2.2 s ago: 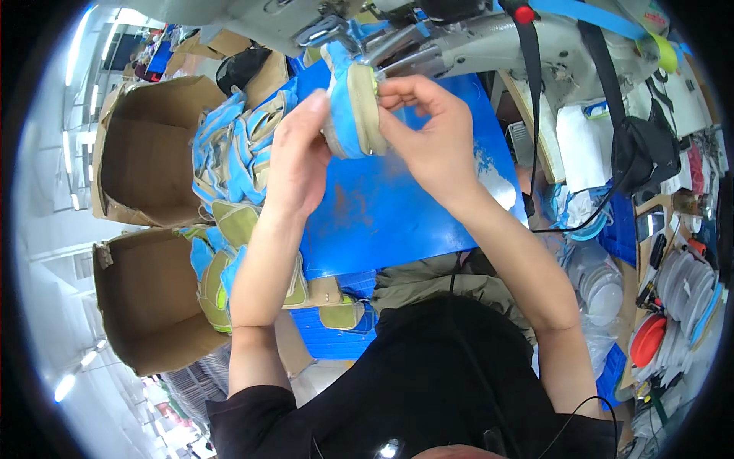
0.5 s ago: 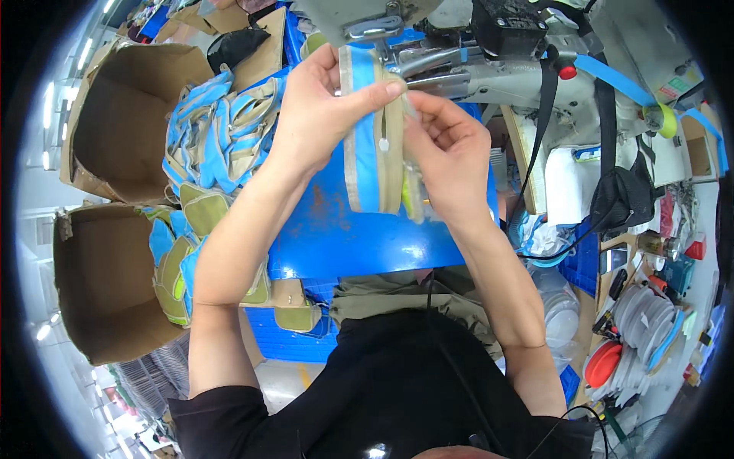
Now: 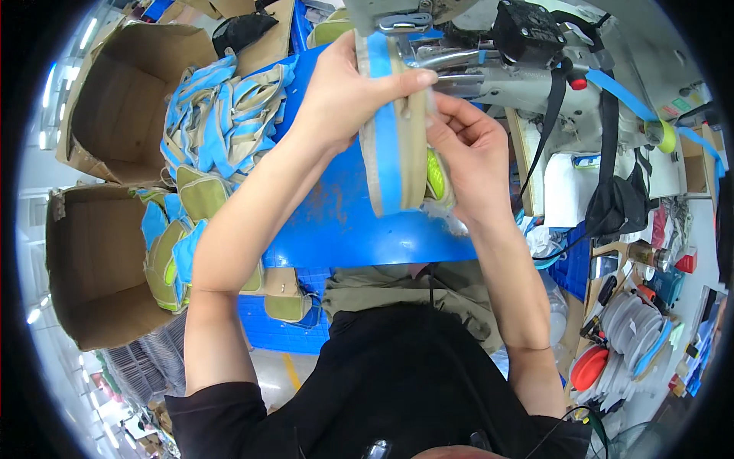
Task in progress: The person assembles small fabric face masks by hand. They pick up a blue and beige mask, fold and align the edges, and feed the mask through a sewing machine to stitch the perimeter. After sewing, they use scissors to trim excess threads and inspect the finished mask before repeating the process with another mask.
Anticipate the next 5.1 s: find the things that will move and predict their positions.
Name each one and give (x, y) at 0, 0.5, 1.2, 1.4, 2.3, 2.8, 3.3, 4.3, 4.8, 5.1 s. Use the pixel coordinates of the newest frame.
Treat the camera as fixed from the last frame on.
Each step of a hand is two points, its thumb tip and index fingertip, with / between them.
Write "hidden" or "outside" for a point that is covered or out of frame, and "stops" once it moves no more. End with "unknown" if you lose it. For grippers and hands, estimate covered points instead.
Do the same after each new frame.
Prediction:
blue and beige fabric pouch: (397, 126) (369, 128) (364, 126) (350, 118) (388, 133) (397, 130) (393, 112) (389, 96) (382, 83) (383, 94)
left hand: (428, 83)/(401, 53) (335, 89)/(350, 92) (337, 75)/(338, 76) (320, 61)/(325, 68) (383, 131)/(390, 128) (425, 121)/(419, 122) (417, 92)/(412, 96) (416, 85)/(410, 80) (396, 102)/(398, 89) (404, 107)/(404, 88)
right hand: (421, 118)/(415, 99) (426, 145)/(423, 122) (407, 186)/(408, 160) (394, 179)/(403, 166) (418, 147)/(413, 128) (430, 178)/(427, 160) (426, 157)/(422, 139) (417, 119)/(414, 101) (406, 118)/(417, 97) (410, 120)/(416, 101)

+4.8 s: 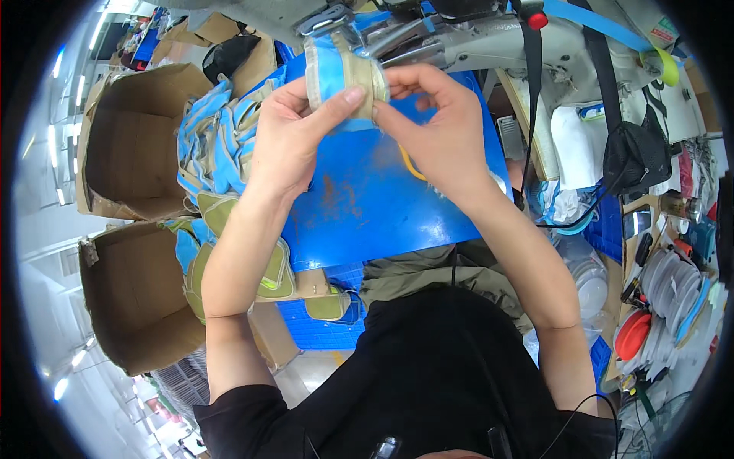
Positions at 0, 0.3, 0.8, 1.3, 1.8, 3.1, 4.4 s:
blue and beige fabric pouch: (344, 80) (348, 91) (349, 85) (342, 82) (353, 94) stops
left hand: (359, 96)/(362, 82) (370, 98)/(368, 79) (368, 77)/(371, 72) (356, 82)/(357, 72) (373, 80)/(365, 64) (353, 67)/(351, 49) (369, 79)/(375, 76)
right hand: (379, 108)/(384, 84) (384, 109)/(385, 88) (380, 96)/(384, 74) (373, 104)/(382, 89) (382, 108)/(387, 89) (388, 101)/(381, 80) (391, 118)/(388, 95)

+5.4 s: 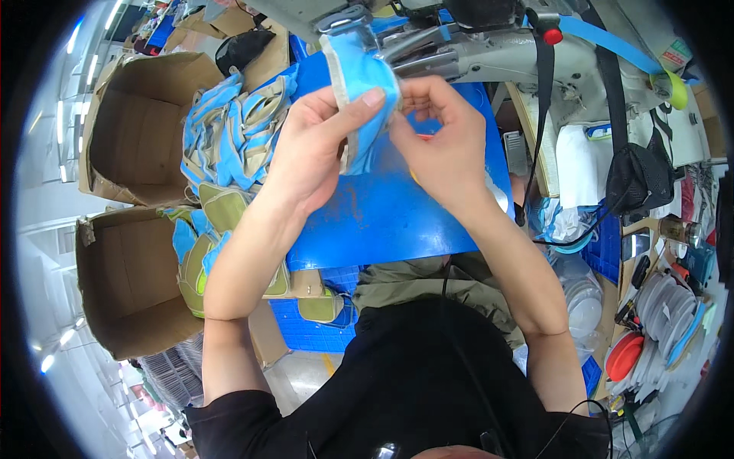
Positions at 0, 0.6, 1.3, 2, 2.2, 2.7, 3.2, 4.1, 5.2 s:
blue and beige fabric pouch: (361, 98) (341, 104) (364, 89) (380, 124) (384, 126) (390, 119) (385, 121) (375, 113) (369, 93)
left hand: (372, 95)/(385, 96) (353, 87)/(359, 77) (387, 100)/(381, 80) (390, 80)/(377, 60) (389, 76)/(376, 58) (393, 80)/(377, 59) (383, 86)/(372, 66) (388, 83)/(377, 62) (349, 50)/(363, 50)
right hand: (390, 116)/(397, 95) (368, 113)/(374, 101) (379, 115)/(389, 102) (390, 114)/(393, 97) (394, 103)/(392, 88) (529, 41)/(520, 47) (387, 109)/(386, 91) (390, 100)/(386, 87) unknown

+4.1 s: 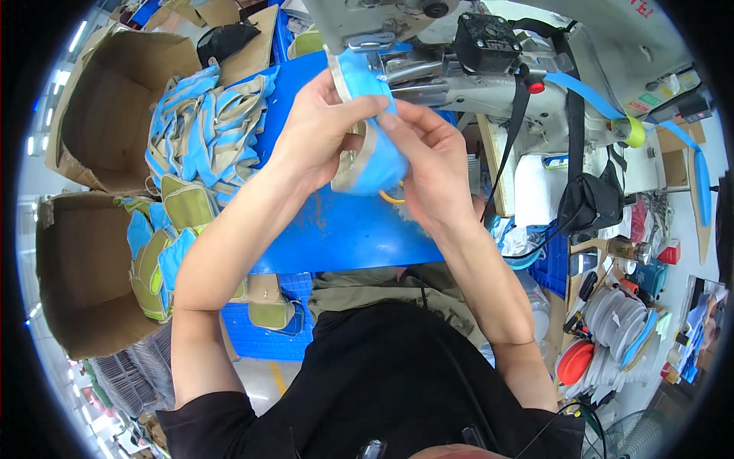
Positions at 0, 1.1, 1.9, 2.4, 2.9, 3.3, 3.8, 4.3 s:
blue and beige fabric pouch: (368, 126) (359, 106) (316, 174) (332, 206) (311, 198) (324, 207) (363, 233) (380, 303)
scissors with red and yellow handles: (392, 195) (392, 195) (388, 175) (406, 224) (427, 209) (421, 201) stops
left hand: (386, 101)/(376, 79) (350, 63)/(361, 65) (272, 158)/(291, 146) (298, 168)/(324, 167) (247, 191)/(271, 172) (306, 215)/(317, 189) (337, 220)/(312, 190) (337, 288)/(349, 270)

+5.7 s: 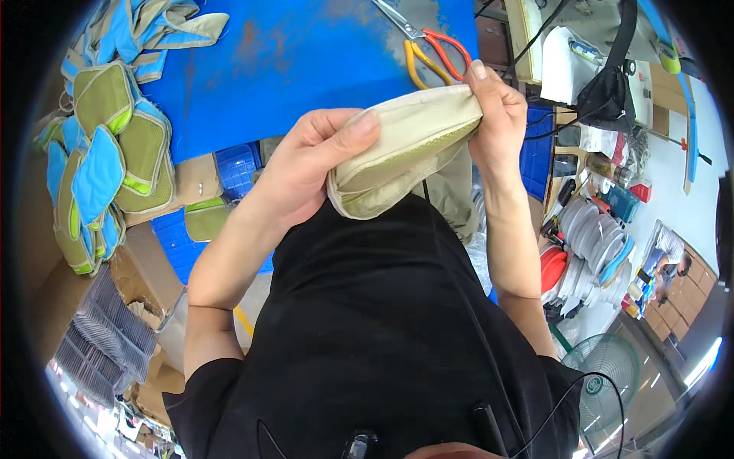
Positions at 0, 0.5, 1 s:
left hand: (368, 116)/(399, 134) (405, 139)/(425, 146) (408, 176)/(413, 141)
right hand: (474, 70)/(461, 99) (486, 83)/(463, 95) (421, 102)/(428, 103)

